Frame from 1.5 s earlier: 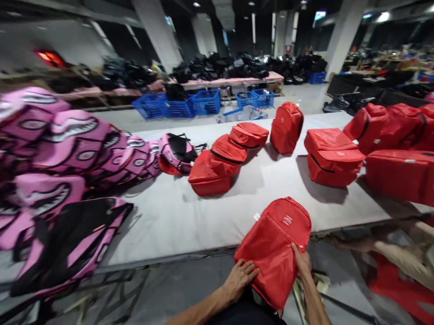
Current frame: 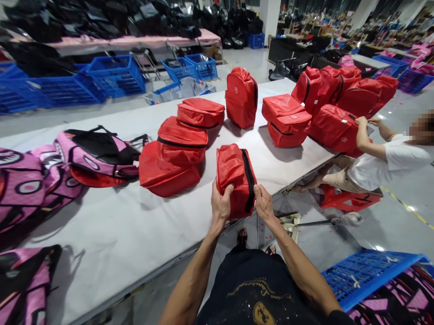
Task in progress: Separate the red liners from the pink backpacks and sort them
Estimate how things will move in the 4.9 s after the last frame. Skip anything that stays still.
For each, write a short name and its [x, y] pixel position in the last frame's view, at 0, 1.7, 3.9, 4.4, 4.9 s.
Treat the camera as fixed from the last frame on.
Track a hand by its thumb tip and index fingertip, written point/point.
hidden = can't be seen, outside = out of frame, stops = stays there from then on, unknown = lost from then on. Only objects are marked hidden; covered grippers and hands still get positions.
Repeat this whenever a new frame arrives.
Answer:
inside-out red backpack with pink interior: [235, 181] [238, 181] [316, 230] [327, 257] [335, 255]
right hand: [256, 186]/[256, 196] [268, 199]/[272, 211] [339, 239]/[332, 221] [356, 286]/[356, 271] [371, 276]/[364, 273]

